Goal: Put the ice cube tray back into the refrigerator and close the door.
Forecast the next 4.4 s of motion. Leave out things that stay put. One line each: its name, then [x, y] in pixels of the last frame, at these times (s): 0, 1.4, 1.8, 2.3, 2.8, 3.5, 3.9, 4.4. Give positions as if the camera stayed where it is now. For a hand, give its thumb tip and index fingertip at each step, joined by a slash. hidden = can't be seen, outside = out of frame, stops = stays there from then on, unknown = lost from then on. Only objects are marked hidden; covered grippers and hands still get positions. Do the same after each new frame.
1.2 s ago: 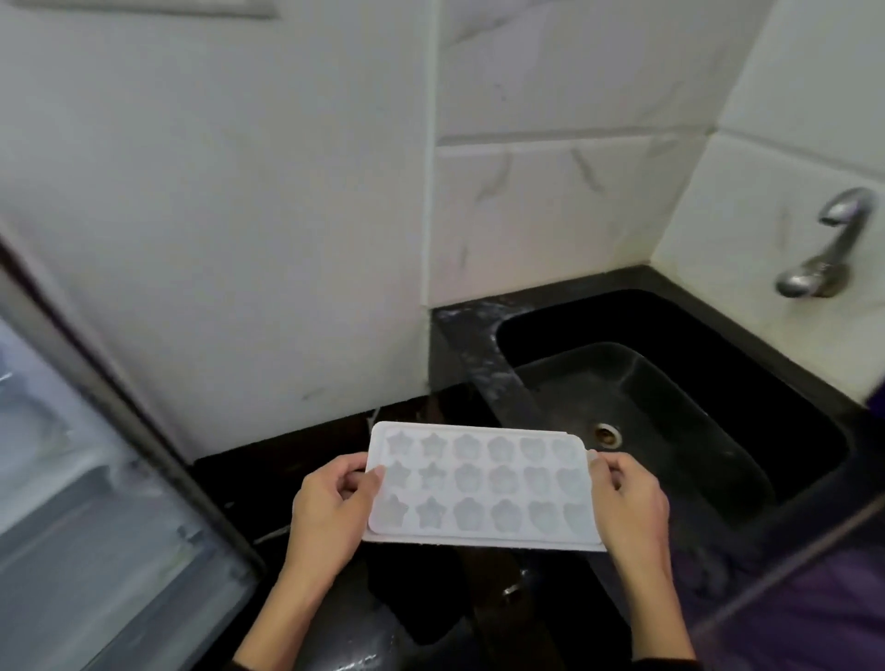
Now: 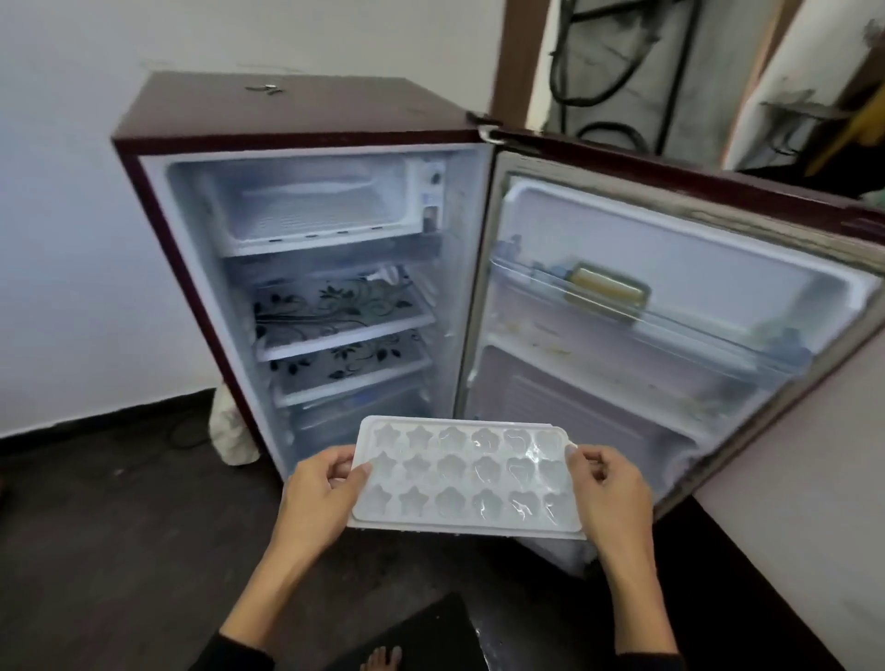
white ice cube tray: [466, 475] [328, 220] [328, 212] [327, 212] [341, 219] [309, 207] stops
left hand: [367, 465]/[371, 450] [263, 213]/[262, 216] [267, 208]/[259, 202] [269, 208]/[258, 203] [287, 199]/[281, 212] [366, 266]/[342, 249] [495, 339]/[467, 317] [781, 366]/[726, 330]
right hand: [572, 448]/[568, 454] [381, 193]/[384, 209] [373, 191]/[380, 203] [368, 191]/[375, 201] [374, 187]/[373, 198] [424, 253]/[431, 243] [553, 335]/[550, 321] outside

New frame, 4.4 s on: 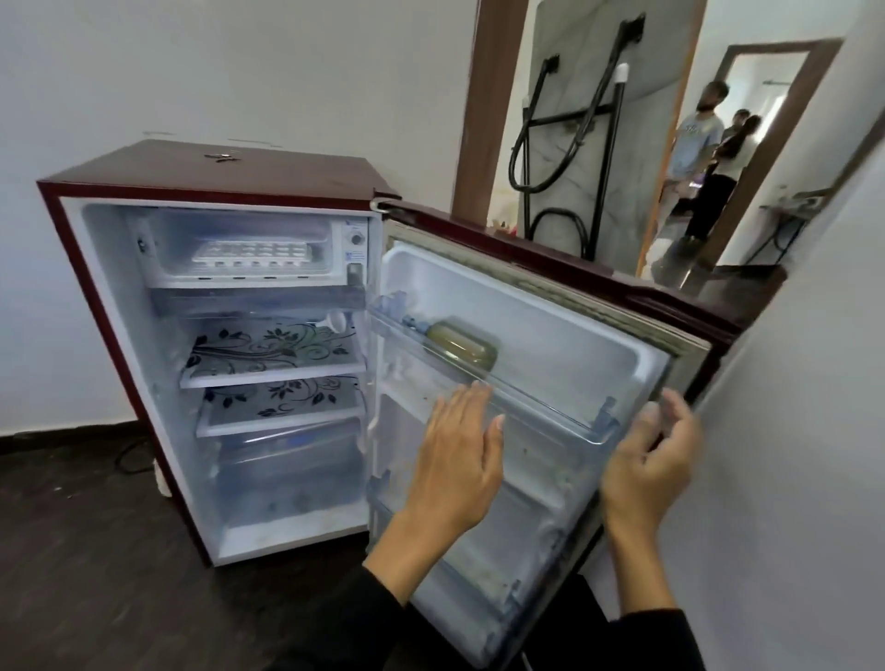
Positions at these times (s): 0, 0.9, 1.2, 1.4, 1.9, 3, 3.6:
maroon refrigerator door: [512, 429] [525, 453] [515, 456] [504, 478] [430, 485] [191, 396] [208, 361]
left hand: [502, 414]/[493, 382] [591, 441]/[571, 406] [569, 451]/[550, 418] [553, 460]/[532, 421] [432, 450]/[411, 386] [18, 315]/[22, 261] [44, 244]/[25, 198]
right hand: [658, 406]/[662, 392] [716, 379]/[681, 384] [690, 413]/[689, 402] [649, 457]/[655, 433] [573, 445]/[540, 419] [108, 392]/[126, 387] [47, 337]/[76, 335]

